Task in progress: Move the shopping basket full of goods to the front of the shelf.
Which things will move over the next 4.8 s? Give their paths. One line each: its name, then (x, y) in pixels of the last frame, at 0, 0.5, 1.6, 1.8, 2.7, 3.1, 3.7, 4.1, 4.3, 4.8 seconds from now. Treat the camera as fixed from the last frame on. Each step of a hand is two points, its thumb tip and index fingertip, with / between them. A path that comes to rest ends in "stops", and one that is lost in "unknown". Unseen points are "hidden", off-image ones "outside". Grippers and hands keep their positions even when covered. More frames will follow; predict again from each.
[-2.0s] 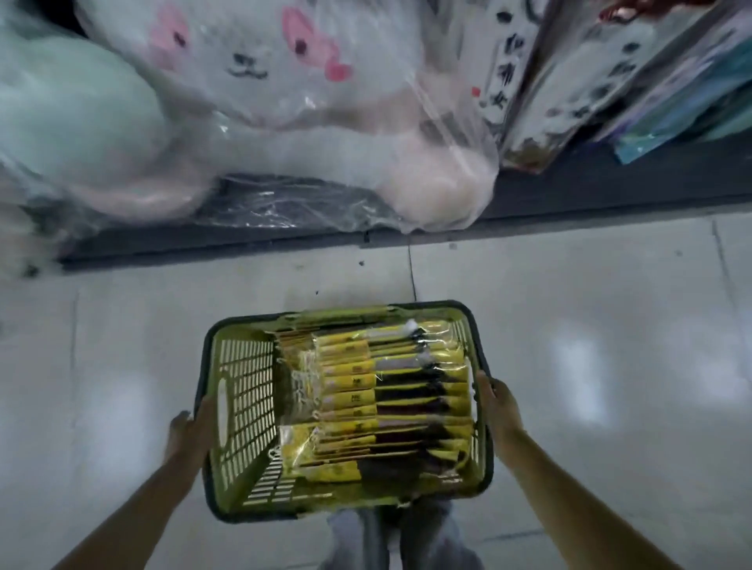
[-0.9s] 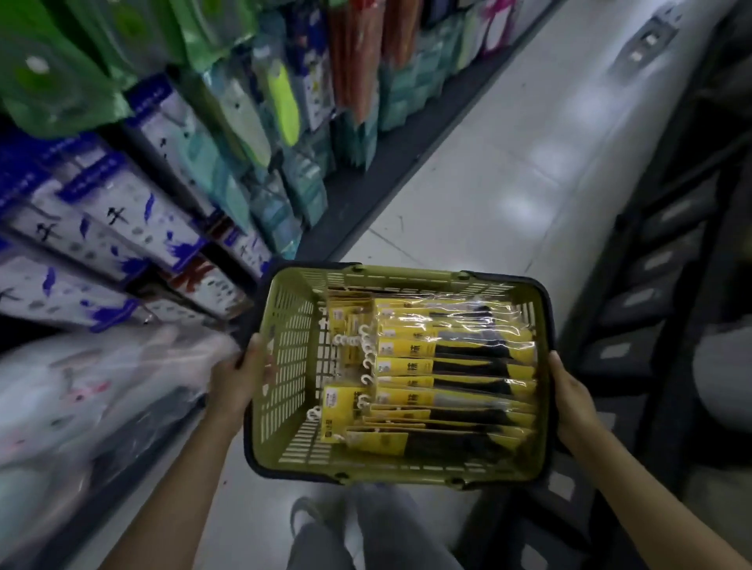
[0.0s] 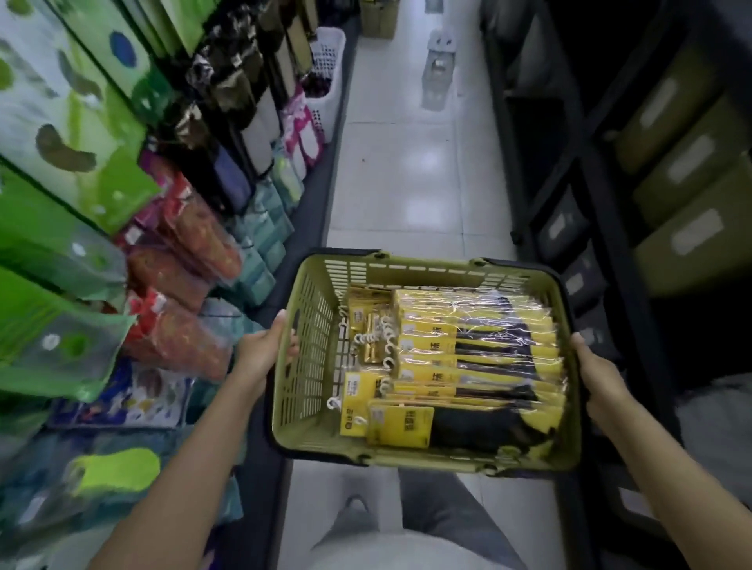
green shopping basket: (425, 363) (423, 157) outside outside outside outside outside (384, 13) (383, 33) (379, 45)
left hand: (286, 309)/(299, 334) (315, 125)/(325, 152) outside outside outside outside outside (372, 26)/(379, 27) (375, 47)/(382, 52) (368, 60)/(372, 68)
right hand: (571, 332)/(553, 347) (526, 118)/(516, 140) outside outside outside outside outside outside/(380, 1) (372, 12)/(378, 20) (367, 21)/(369, 31)

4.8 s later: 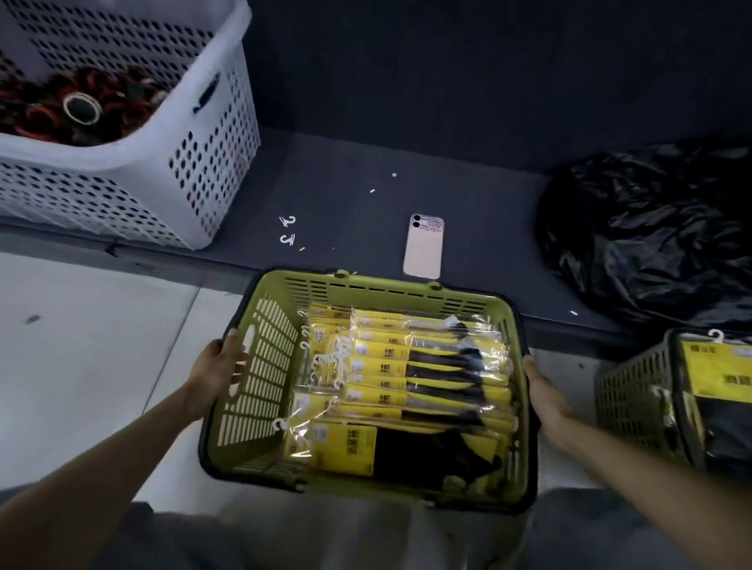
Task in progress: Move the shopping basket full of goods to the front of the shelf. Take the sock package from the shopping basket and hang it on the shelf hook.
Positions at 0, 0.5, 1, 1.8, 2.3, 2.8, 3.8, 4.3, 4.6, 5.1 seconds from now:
left hand: (237, 327)/(247, 349) (321, 370)/(313, 354) (340, 444)/(337, 419) (298, 104)/(305, 110) outside outside outside outside outside outside
right hand: (526, 353)/(509, 370) (430, 371)/(436, 342) (376, 449)/(382, 412) (431, 147)/(439, 116) outside outside outside outside outside outside

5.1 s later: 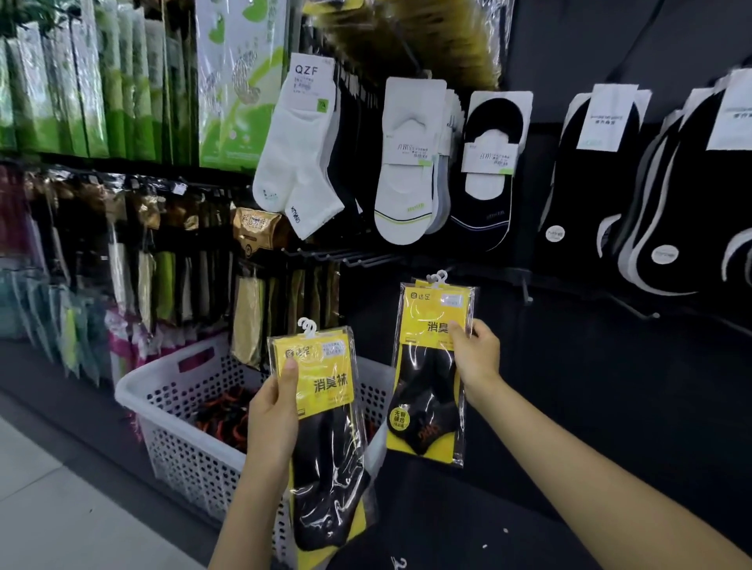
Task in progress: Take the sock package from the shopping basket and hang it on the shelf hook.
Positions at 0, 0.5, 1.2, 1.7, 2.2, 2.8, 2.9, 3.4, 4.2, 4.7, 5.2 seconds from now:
yellow pack of black socks: (430, 374) (440, 350) (445, 334) hidden hidden hidden hidden hidden hidden hidden hidden
yellow pack of black socks: (323, 444) (336, 445) (398, 470) (444, 384) (433, 361) (439, 348) (439, 348) hidden hidden hidden hidden
yellow pack of grey socks: hidden hidden hidden (326, 434) (338, 431) (375, 438) (386, 440) (443, 391) (432, 351) (427, 336) (427, 336)
left hand: (292, 357)/(303, 378) (308, 359)/(322, 362) (350, 363)/(370, 368) (287, 358)/(292, 355) (303, 359)/(330, 366) (343, 364)/(370, 368) (355, 364)/(382, 369) (394, 375)/(407, 362) (413, 392)/(406, 378) outside outside
right hand: (452, 323)/(445, 329) (472, 345)/(480, 349) (423, 378)/(420, 373) (477, 312)/(469, 308) (460, 301)/(459, 305) (426, 355)/(419, 357) (408, 375)/(401, 373) (471, 338)/(469, 338) (474, 391)/(473, 389) outside outside

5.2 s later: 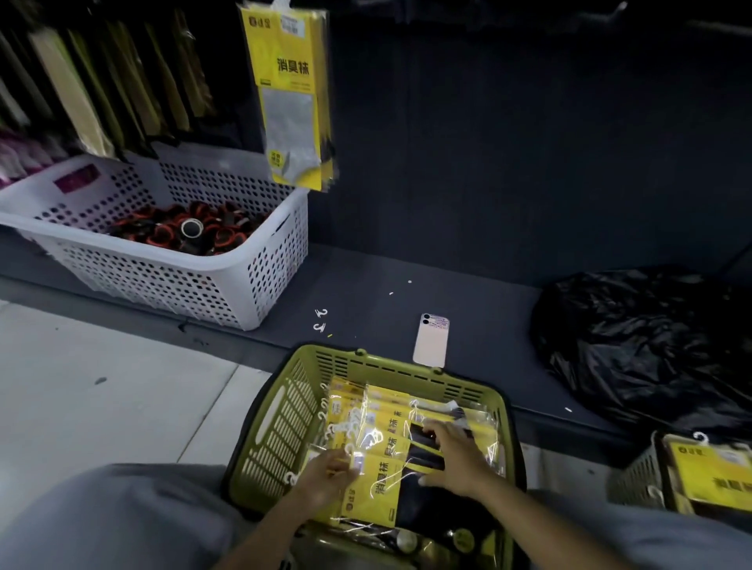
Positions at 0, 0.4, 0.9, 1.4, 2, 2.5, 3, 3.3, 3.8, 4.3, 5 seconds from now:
yellow pack of black socks: (417, 499) (419, 501) (394, 306) (310, 168) (279, 126) (288, 108) (274, 64) hidden hidden hidden hidden
yellow pack of black socks: hidden hidden hidden (259, 170) (150, 147) (172, 147) (222, 159) (273, 144) (283, 119) (280, 99) hidden
yellow pack of black socks: hidden hidden hidden hidden hidden hidden (178, 136) (177, 148) (171, 152) (214, 162) (278, 130)
left hand: (356, 474)/(349, 457) (355, 476)/(355, 467) (364, 299)/(371, 295) (283, 162)/(282, 147) (121, 105)/(140, 111) (138, 106)/(166, 134) (201, 109)/(204, 117) (133, 96)/(136, 121) (124, 103)/(132, 122) (172, 113)/(178, 135) (212, 106)/(223, 92)
right hand: (415, 477)/(424, 418) (414, 475)/(422, 438) (418, 293)/(409, 292) (335, 127)/(344, 128) (293, 78)/(303, 99) (317, 114)/(322, 126) (241, 99)/(241, 93) (289, 85)/(282, 81) (288, 68)/(292, 75) (284, 108)/(281, 125) (285, 79)/(285, 90)

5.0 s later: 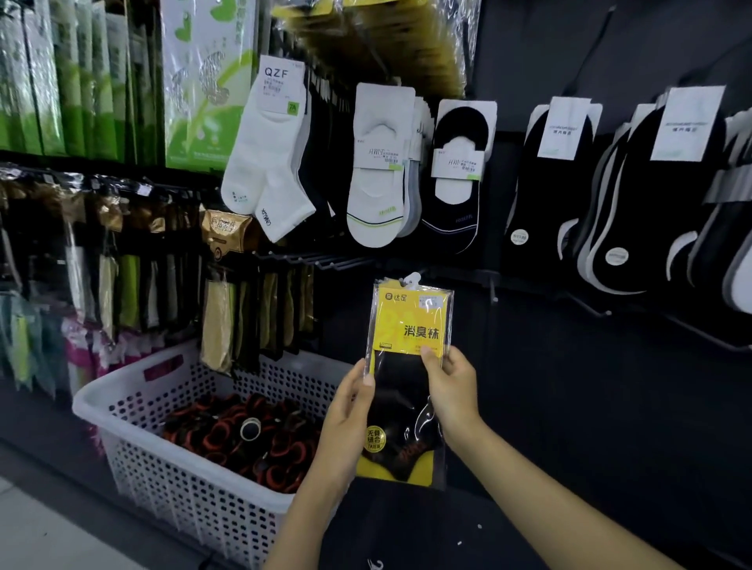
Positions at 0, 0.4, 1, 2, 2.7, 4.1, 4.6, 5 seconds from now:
yellow pack of black socks: (405, 383) (400, 371) (400, 349) (400, 349) (400, 349) hidden hidden hidden
yellow pack of grey socks with lettering: hidden hidden outside outside (487, 502) (411, 343) (422, 334) hidden
yellow pack of black socks with blue logo: hidden hidden hidden hidden hidden (324, 410) (369, 428) (420, 396)
yellow pack of black socks with white lettering: hidden hidden hidden hidden hidden hidden (320, 390) (330, 409)
left hand: (372, 377)/(370, 353) (365, 398)/(360, 382) outside outside (461, 457)/(450, 447) (297, 363)/(283, 404) (354, 372)/(356, 381) (312, 361)/(301, 406)
right hand: (423, 346)/(417, 351) (414, 346)/(411, 362) outside outside (495, 451)/(495, 446) (431, 337)/(443, 345) (391, 365)/(395, 370) (441, 342)/(441, 341)

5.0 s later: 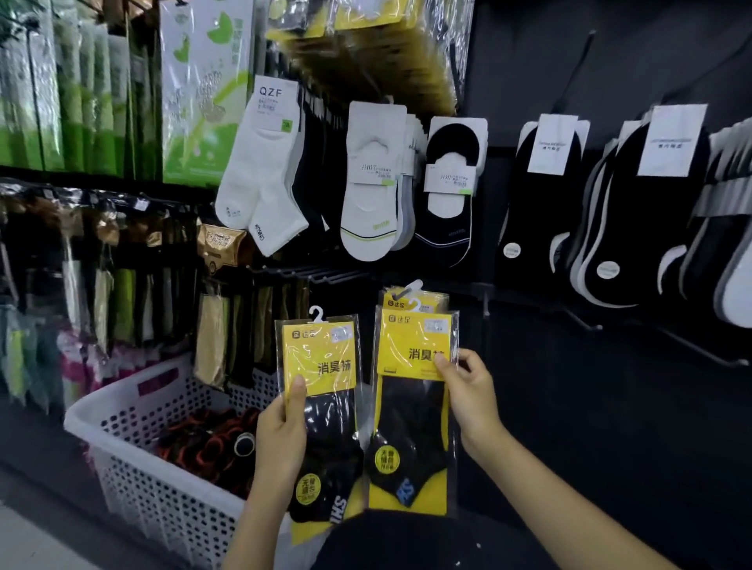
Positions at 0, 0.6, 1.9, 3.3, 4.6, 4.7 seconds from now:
yellow pack of black socks with blue logo: (412, 411) (402, 368) hidden hidden hidden hidden
yellow pack of black socks with white lettering: (321, 425) (306, 423) (396, 398) (403, 359) stops
left hand: (302, 377)/(291, 422) (281, 378)/(272, 423) (359, 385)/(366, 368) outside outside outside
right hand: (434, 356)/(434, 355) (417, 338)/(423, 349) (409, 351)/(405, 351) outside outside outside

